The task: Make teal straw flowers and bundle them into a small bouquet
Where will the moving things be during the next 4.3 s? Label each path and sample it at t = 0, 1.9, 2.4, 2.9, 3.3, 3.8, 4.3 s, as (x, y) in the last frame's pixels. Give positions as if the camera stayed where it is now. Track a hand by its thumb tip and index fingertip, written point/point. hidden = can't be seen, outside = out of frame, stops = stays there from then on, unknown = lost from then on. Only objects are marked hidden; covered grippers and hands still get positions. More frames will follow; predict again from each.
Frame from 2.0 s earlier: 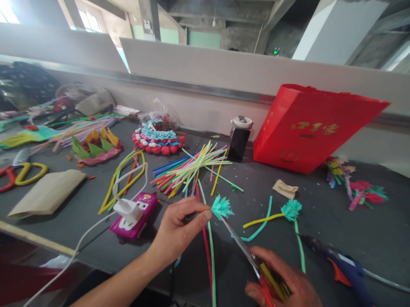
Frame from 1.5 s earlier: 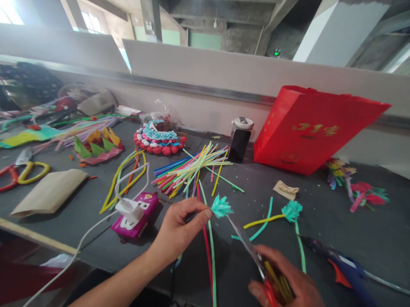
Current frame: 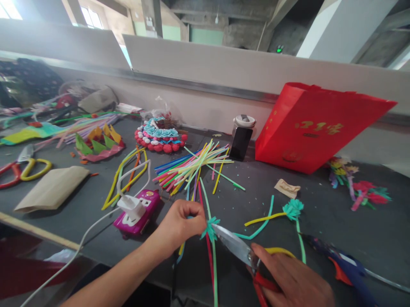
teal straw flower with blue stem: (210, 228) (194, 254) (206, 279) (210, 277) (210, 282) (213, 280) (212, 288)
scissors with red and yellow handles: (252, 259) hidden hidden hidden outside outside outside
left hand: (204, 224)/(200, 233) (188, 241)/(178, 240) (201, 264)/(188, 262) (206, 262)/(194, 259) (207, 266)/(195, 261) (210, 265)/(198, 264) (211, 271)/(199, 272)

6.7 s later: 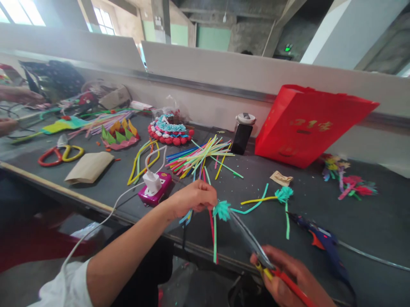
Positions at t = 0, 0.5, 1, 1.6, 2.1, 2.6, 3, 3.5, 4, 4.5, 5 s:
teal straw flower with blue stem: (221, 210) (231, 182) (228, 184) (223, 182) (223, 184) (223, 185) (226, 187) (226, 188) (227, 186) (227, 186) (234, 196)
scissors with red and yellow handles: (265, 262) (254, 234) (247, 228) (241, 225) (241, 226) (242, 227) (243, 228) (243, 230) (252, 227) (252, 226) (253, 221)
left hand: (217, 205)/(211, 208) (226, 189)/(227, 198) (226, 193)/(225, 202) (223, 191)/(221, 201) (225, 194)/(223, 204) (225, 196)/(225, 206) (228, 197)/(226, 208) (228, 197)/(226, 209) (226, 194)/(226, 202) (224, 193)/(227, 201) (232, 201)/(231, 210)
right hand: (267, 281)/(251, 265) (241, 247)/(253, 224) (237, 239)/(246, 220) (233, 235)/(240, 219) (232, 236)/(240, 219) (236, 238)/(241, 222) (235, 239)/(241, 222) (235, 240)/(241, 222) (241, 234)/(250, 219) (243, 232)/(253, 218) (242, 228)/(253, 213)

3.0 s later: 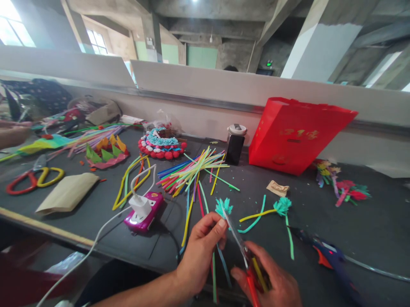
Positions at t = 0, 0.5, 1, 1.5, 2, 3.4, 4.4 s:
teal straw flower with blue stem: (223, 208) (224, 209) (224, 207) (224, 207) (233, 219) (244, 232) (237, 228)
scissors with red and yellow handles: (245, 256) (246, 257) (255, 252) (255, 251) (256, 246) (262, 253) (258, 255)
left hand: (226, 220)/(225, 233) (226, 220)/(225, 234) (224, 217)/(225, 226) (222, 216)/(225, 225) (231, 226)/(231, 236) (246, 247)/(244, 253) (244, 247)/(237, 242)
right hand: (238, 271)/(243, 247) (238, 270)/(243, 246) (244, 263)/(252, 243) (246, 261)/(255, 241) (245, 255)/(255, 236) (251, 261)/(257, 240) (245, 266)/(255, 242)

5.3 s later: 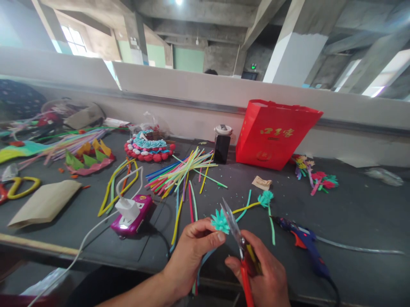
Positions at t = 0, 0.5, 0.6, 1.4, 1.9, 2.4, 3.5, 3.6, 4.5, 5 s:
teal straw flower with blue stem: (220, 223) (221, 222) (219, 220) (210, 214) (215, 224) (218, 230) (220, 225) (224, 228) (229, 202) (227, 205)
scissors with red and yellow handles: (242, 245) (243, 243) (244, 241) (240, 243) (234, 243) (235, 244) (242, 226) (242, 237) (245, 246) (243, 238)
left hand: (227, 236)/(222, 234) (227, 236)/(221, 237) (227, 238)/(224, 239) (222, 228)/(214, 226) (228, 236)/(220, 239) (233, 243)/(227, 240) (235, 242)/(231, 244) (237, 247)/(231, 251) (234, 216)/(230, 222) (227, 216)/(227, 225)
right hand: (230, 258)/(240, 235) (235, 254)/(243, 236) (235, 251)/(241, 234) (230, 253)/(238, 232) (225, 254)/(234, 233) (225, 255)/(234, 233) (240, 241)/(242, 227) (241, 253)/(241, 234) (243, 235)/(237, 220) (234, 215)/(228, 200)

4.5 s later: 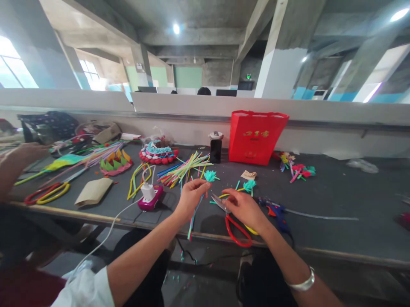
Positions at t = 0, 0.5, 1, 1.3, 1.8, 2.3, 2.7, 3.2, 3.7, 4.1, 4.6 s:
teal straw flower with blue stem: (209, 177) (212, 183) (209, 186) (217, 185) (216, 183) (219, 186) (220, 189) (204, 177) (199, 174) (200, 173) (207, 179)
scissors with red and yellow handles: (227, 211) (225, 207) (225, 207) (225, 207) (225, 207) (225, 207) (225, 207) (226, 208) (230, 214) (242, 199) (223, 195)
left hand: (212, 184)/(211, 189) (212, 189)/(212, 194) (208, 188)/(213, 194) (216, 187)/(222, 194) (217, 187)/(218, 192) (217, 189)/(221, 197) (219, 191)/(219, 201) (204, 180)/(209, 184) (200, 178)/(202, 180) (201, 179)/(202, 181) (209, 185)/(209, 188)
right hand: (223, 201)/(220, 194) (215, 186)/(214, 182) (214, 183)/(211, 183) (222, 183)/(217, 181) (220, 191)/(219, 185) (225, 189)/(222, 191) (225, 189)/(224, 195) (227, 208)/(227, 203) (242, 228)/(237, 216) (232, 210)/(233, 201) (217, 200)/(222, 188)

